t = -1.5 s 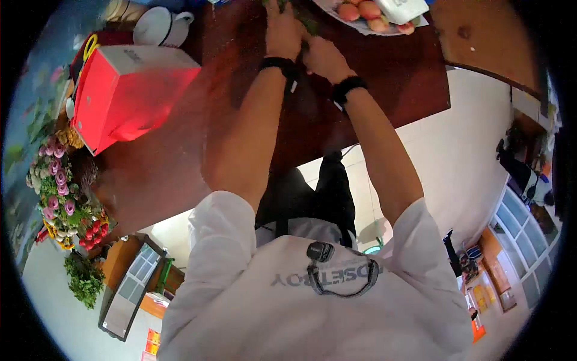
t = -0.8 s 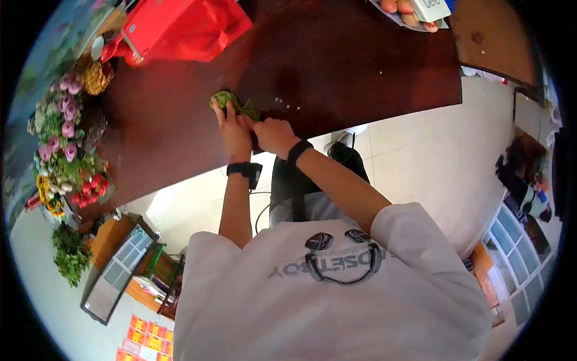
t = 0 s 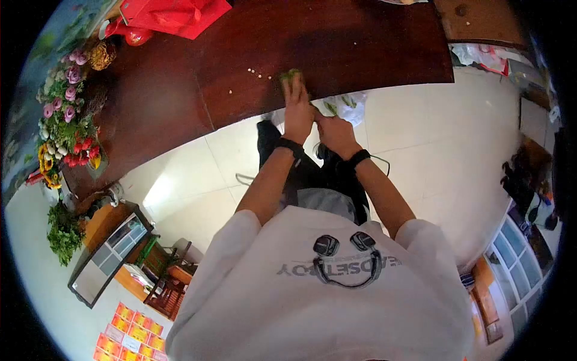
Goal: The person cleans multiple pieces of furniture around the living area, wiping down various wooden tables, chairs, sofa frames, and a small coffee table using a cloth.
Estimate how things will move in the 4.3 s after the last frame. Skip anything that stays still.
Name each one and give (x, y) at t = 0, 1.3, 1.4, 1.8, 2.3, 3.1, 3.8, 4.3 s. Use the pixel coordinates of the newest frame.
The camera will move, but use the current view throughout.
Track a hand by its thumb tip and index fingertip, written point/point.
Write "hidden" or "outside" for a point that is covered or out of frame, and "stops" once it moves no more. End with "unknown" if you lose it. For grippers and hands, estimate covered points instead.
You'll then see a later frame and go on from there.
green cleaning cloth: (293, 81) (222, 106) (230, 90) (210, 53) (212, 121) (275, 312) (289, 333) (306, 344)
left hand: (302, 104)/(297, 83) (228, 123)/(221, 102) (233, 109)/(227, 87) (210, 67)/(212, 50) (210, 136)/(211, 118) (276, 310)/(277, 305) (291, 334)/(297, 335) (305, 341)/(309, 340)
right hand: (322, 127)/(317, 119) (239, 142)/(240, 137) (240, 133)/(240, 125) (214, 89)/(217, 84) (216, 157)/(213, 137) (273, 318)/(282, 320) (283, 331)/(284, 333) (304, 346)/(307, 349)

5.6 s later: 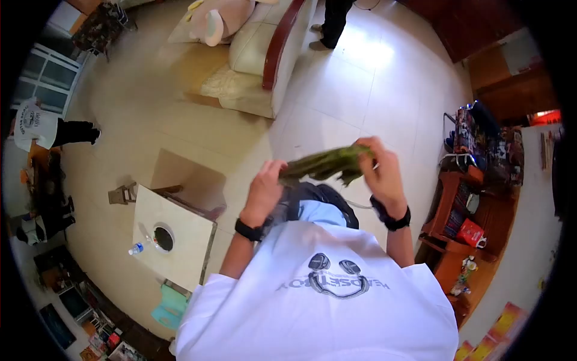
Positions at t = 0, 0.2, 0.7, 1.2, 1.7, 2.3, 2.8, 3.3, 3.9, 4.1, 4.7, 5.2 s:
green cleaning cloth: (326, 164) (332, 114) (285, 113) (236, 237) (180, 249) (194, 242) (195, 265) (203, 237) (153, 201) (148, 203) (203, 225) (180, 268)
left hand: (282, 181)/(284, 168) (282, 135)/(285, 121) (304, 112)/(303, 107) (223, 246)/(221, 250) (175, 256)/(173, 246) (197, 262)/(191, 253) (204, 282)/(192, 283) (214, 248)/(203, 243) (159, 199)/(148, 203) (154, 197)/(144, 200) (210, 234)/(200, 231) (188, 274)/(179, 275)
right hand: (363, 154)/(358, 145) (374, 92)/(372, 84) (311, 127)/(308, 114) (261, 224)/(252, 219) (188, 253)/(175, 244) (201, 245)/(196, 230) (199, 280)/(189, 268) (209, 246)/(200, 235) (153, 201)/(144, 193) (149, 198)/(142, 188) (212, 232)/(202, 220) (187, 272)/(173, 258)

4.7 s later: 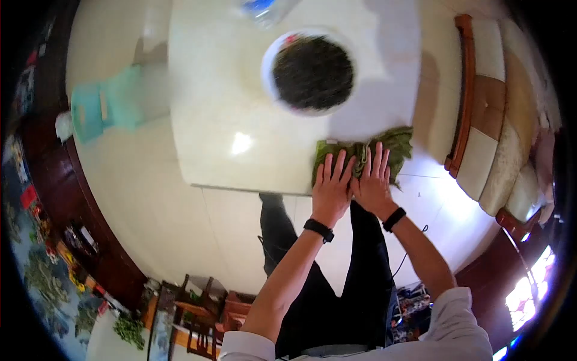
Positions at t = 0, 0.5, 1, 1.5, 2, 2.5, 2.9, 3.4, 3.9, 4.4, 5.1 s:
green cleaning cloth: (362, 156) (223, 116) outside outside (209, 48) (213, 123) (205, 28) (208, 38) (211, 48) (215, 58) (232, 154)
left hand: (354, 182)/(352, 157) (220, 142)/(201, 121) (218, 22)/(190, 11) (220, 2)/(195, 0) (197, 89)/(195, 79) (214, 172)/(207, 157) (204, 60)/(202, 62) outside/(209, 5) unknown
right hand: (354, 177)/(369, 149) (219, 134)/(238, 90) (189, 11)/outside outside (190, 77)/(210, 34) (200, 157)/(197, 116) (198, 51)/(205, 5) outside unknown

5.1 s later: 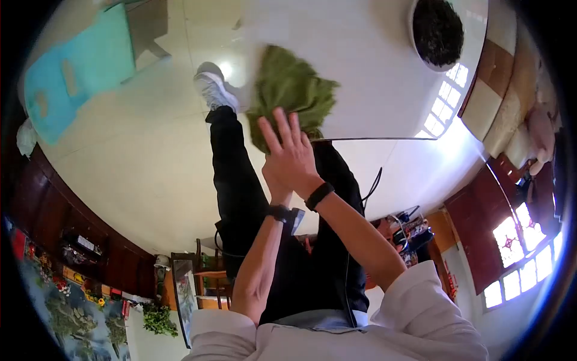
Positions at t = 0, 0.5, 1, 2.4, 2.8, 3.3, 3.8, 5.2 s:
green cleaning cloth: (288, 95) (285, 112) (266, 121) (353, 113) (237, 107) (340, 126) (440, 125) outside
left hand: (291, 156)/(280, 142) (290, 136)/(285, 126) (220, 181)/(204, 164) (315, 126)/(324, 117) (206, 144)/(209, 128) (344, 158)/(344, 145) (441, 137)/(446, 120) outside
right hand: (272, 150)/(263, 120) (312, 146)/(308, 122) (282, 149)/(274, 121) (337, 142)/(357, 121) (241, 152)/(236, 130) (342, 140)/(339, 124) (426, 138)/(438, 127) (453, 6)/outside

